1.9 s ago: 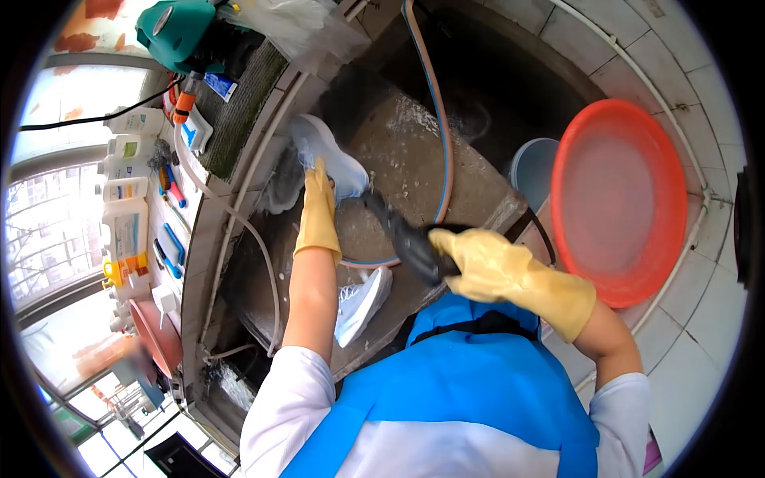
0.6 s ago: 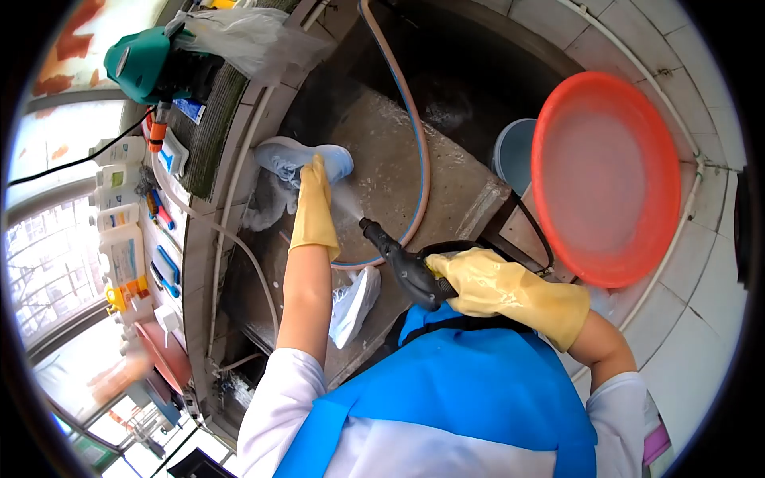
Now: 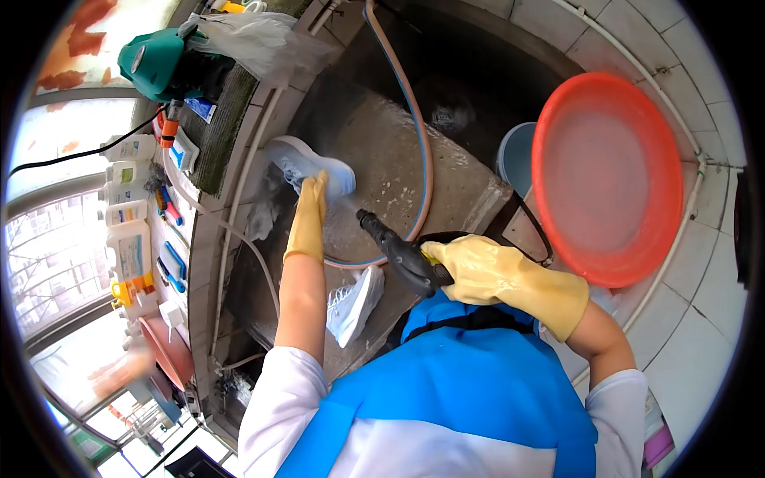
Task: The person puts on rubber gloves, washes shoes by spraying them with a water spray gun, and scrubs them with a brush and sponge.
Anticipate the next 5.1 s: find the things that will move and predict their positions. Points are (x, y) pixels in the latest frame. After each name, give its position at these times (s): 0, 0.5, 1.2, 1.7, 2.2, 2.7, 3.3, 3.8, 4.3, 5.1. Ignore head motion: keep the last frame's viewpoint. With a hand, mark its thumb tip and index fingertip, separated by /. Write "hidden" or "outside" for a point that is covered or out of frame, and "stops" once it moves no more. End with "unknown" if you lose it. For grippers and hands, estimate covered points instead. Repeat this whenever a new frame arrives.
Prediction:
light blue sneaker: (310, 165) (324, 166) (328, 166) (334, 162) (339, 170) (332, 172) (330, 169) (331, 169) (333, 167) (323, 161)
black water spray gun: (405, 256) (415, 235) (397, 241) (371, 230) (375, 239) (377, 260) (379, 266) (381, 258) (411, 247) (391, 240)
left hand: (326, 174)/(322, 179) (302, 175)/(300, 162) (304, 161)/(299, 150) (313, 146)/(316, 140) (309, 156)/(314, 150) (306, 172)/(305, 172) (299, 179)/(294, 173) (295, 172)/(293, 172) (300, 171)/(297, 150) (322, 180)/(313, 177)
right hand: (453, 273)/(435, 244) (457, 273)/(443, 231) (441, 274)/(424, 236) (416, 253)/(407, 233) (422, 261)/(409, 236) (432, 279)/(415, 260) (434, 282)/(412, 263) (435, 284)/(411, 264) (453, 277)/(441, 253) (428, 266)/(419, 243)

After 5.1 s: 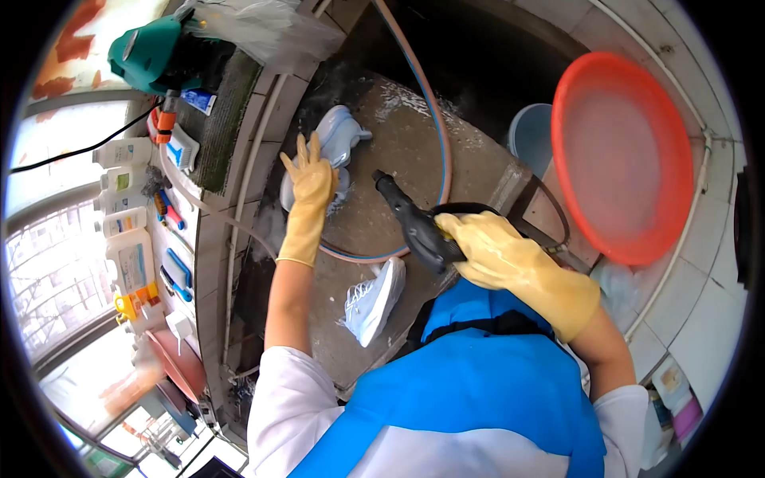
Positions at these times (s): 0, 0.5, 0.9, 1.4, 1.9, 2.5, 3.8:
black water spray gun: (417, 226) (391, 218) (395, 205) (398, 203) (396, 188) (402, 183) (404, 208)
left hand: (330, 170)/(321, 168) (340, 167)/(330, 149) (341, 165)/(330, 148) (331, 156)/(325, 147) (334, 149)/(327, 146) (331, 152)/(323, 145) (320, 150)/(325, 149)
right hand: (459, 250)/(448, 226) (439, 239)/(430, 224) (444, 231)/(437, 224) (447, 225)/(429, 209) (452, 225)/(446, 219) (455, 223)/(451, 217) (466, 232)/(431, 205)

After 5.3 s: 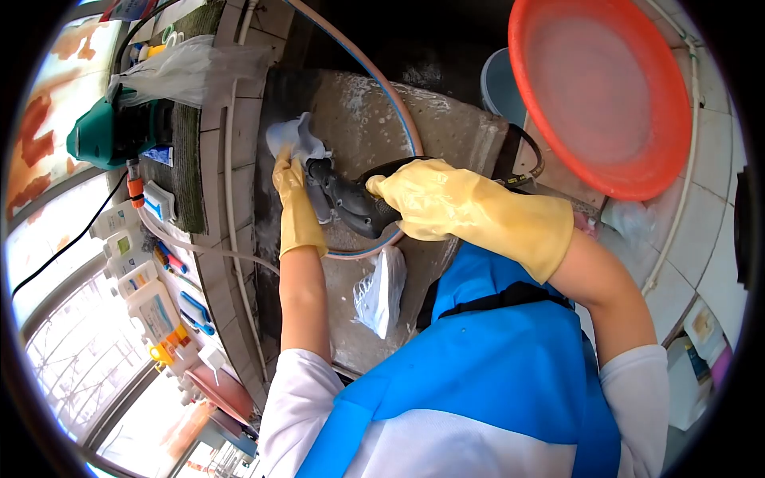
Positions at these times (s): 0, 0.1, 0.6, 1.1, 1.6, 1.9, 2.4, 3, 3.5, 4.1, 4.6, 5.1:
light blue sneaker: (304, 160) (303, 161) (302, 164) (299, 163) (299, 165) (299, 165) (296, 170) (299, 169) (299, 167) (300, 167) (302, 163) (294, 173)
black water spray gun: (353, 201) (352, 202) (347, 188) (340, 185) (341, 190) (341, 181) (344, 180) (342, 153) (338, 151) (348, 212) (352, 188) (360, 148)
left hand: (295, 155)/(290, 145) (295, 157)/(290, 146) (293, 155)/(287, 148) (294, 155)/(288, 149) (297, 160)/(290, 146) (293, 159)/(289, 147) (288, 159)/(284, 152) (286, 161)/(283, 156) (285, 162)/(281, 157) (292, 162)/(287, 151) (295, 159)/(289, 151) (298, 197)/(263, 191)
right hand: (419, 210)/(384, 192) (418, 207)/(381, 191) (405, 207)/(377, 180) (397, 198)/(371, 173) (397, 204)/(370, 180) (399, 200)/(372, 177) (399, 190)/(375, 166) (394, 178)/(372, 151) (389, 171)/(369, 145) (406, 211)/(383, 194) (408, 190)/(381, 170) (411, 174)/(396, 143)

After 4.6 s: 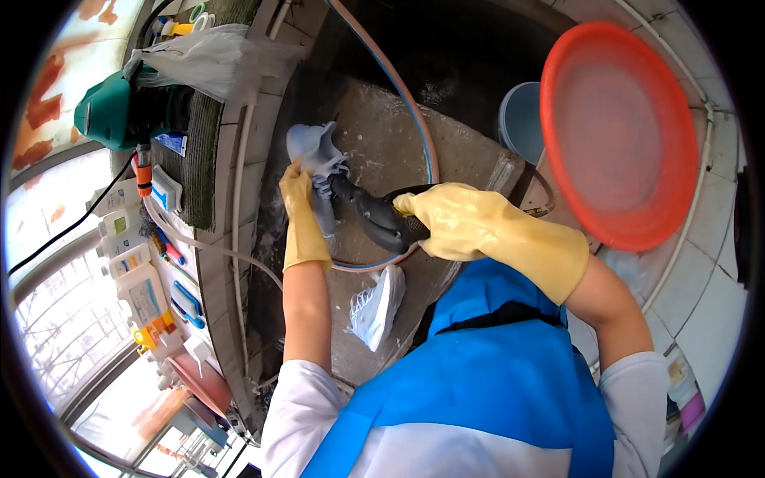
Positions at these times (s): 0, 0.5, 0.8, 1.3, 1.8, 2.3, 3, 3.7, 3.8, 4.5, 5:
light blue sneaker: (317, 171) (306, 179) (318, 166) (315, 199) (319, 177) (327, 171) (325, 168) stops
black water spray gun: (377, 215) (392, 177) (399, 193) (417, 196) (408, 209) (400, 219) (367, 218) (358, 208) (356, 208) (362, 206) (368, 210)
left hand: (311, 166)/(305, 157) (308, 204)/(272, 192) (311, 212)/(289, 195) (275, 209)/(269, 181) (315, 180)/(296, 177) (317, 176)/(307, 160) (301, 169)/(300, 154) (299, 159)/(301, 155) stops
right hand: (432, 226)/(407, 200) (439, 213)/(427, 177) (446, 232)/(431, 188) (462, 238)/(446, 188) (452, 246)/(435, 200) (447, 253)/(426, 214) (422, 225)/(396, 213) (412, 218)/(388, 207) (412, 218)/(388, 207) (413, 214)/(386, 200) (422, 215)/(396, 202)

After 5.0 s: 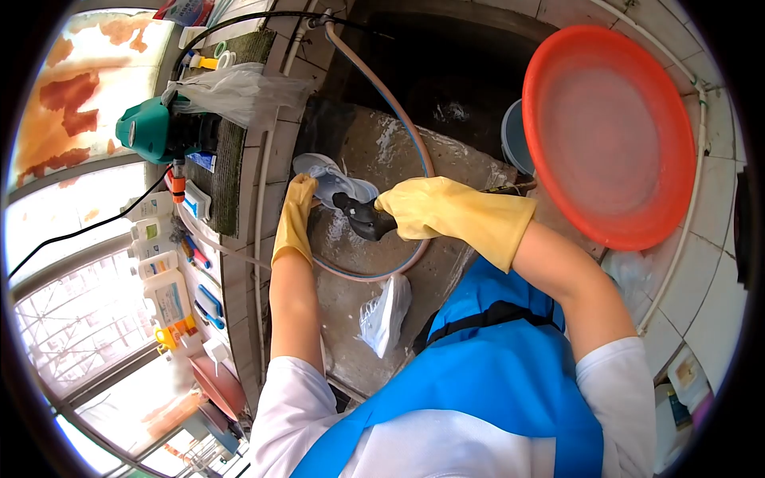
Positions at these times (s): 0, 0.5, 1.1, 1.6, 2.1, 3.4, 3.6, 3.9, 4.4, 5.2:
light blue sneaker: (335, 183) (311, 186) (358, 223) (365, 221) (350, 209) (330, 197) (333, 192) (343, 188) (344, 197) (348, 194)
black water spray gun: (363, 216) (369, 185) (378, 200) (379, 212) (387, 213) (377, 215) (379, 210) (382, 205) (389, 204) (390, 206)
left hand: (314, 179)/(315, 179) (277, 196)/(283, 192) (340, 242)/(332, 248) (362, 247)/(348, 238) (338, 219)/(335, 208) (321, 191)/(311, 195) (328, 182)/(316, 183) (337, 180)/(325, 184) (338, 182)/(332, 193) (355, 186)/(341, 193)
right hand: (409, 219)/(389, 210) (416, 210)/(395, 175) (422, 229)/(401, 194) (424, 245)/(399, 204) (435, 245)/(410, 213) (416, 221)/(411, 218) (422, 219)/(405, 211) (429, 219)/(405, 201) (431, 218)/(409, 199) (432, 221)/(413, 200)

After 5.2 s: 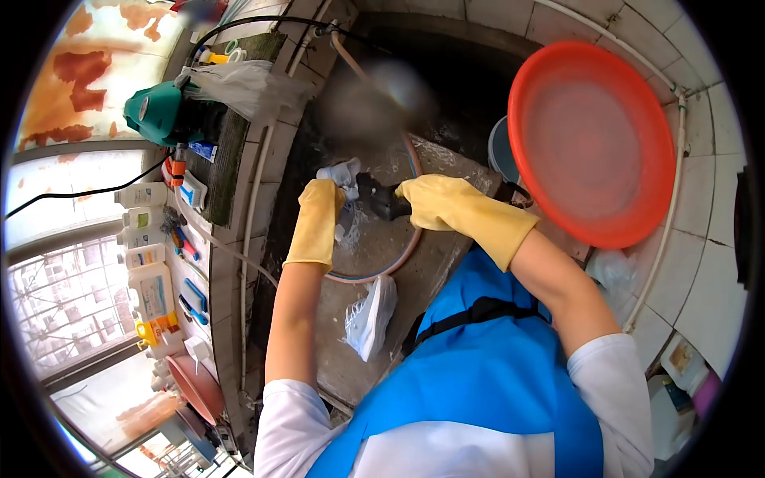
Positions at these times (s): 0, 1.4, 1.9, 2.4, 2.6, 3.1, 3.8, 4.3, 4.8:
light blue sneaker: (342, 191) (341, 214) (323, 231) (344, 225) (342, 226) (350, 240) (304, 261) (305, 251) (294, 246)
black water spray gun: (382, 198) (373, 196) (375, 197) (378, 189) (377, 192) (383, 199) (376, 214) (372, 264) (376, 250)
left hand: (349, 184)/(335, 190) (334, 240)/(324, 229) (303, 245)/(310, 245) (300, 241)/(333, 239) (305, 229)/(328, 229) (339, 251)/(345, 242) (317, 247)/(317, 243) (325, 236)/(319, 232) (310, 237)/(305, 236)
right hand: (422, 213)/(404, 195) (397, 224)/(391, 197) (400, 224)/(389, 196) (400, 213)/(393, 187) (397, 215)/(391, 188) (403, 227)/(396, 195) (400, 241)/(390, 209) (411, 275)/(384, 253) (418, 263)/(398, 248)

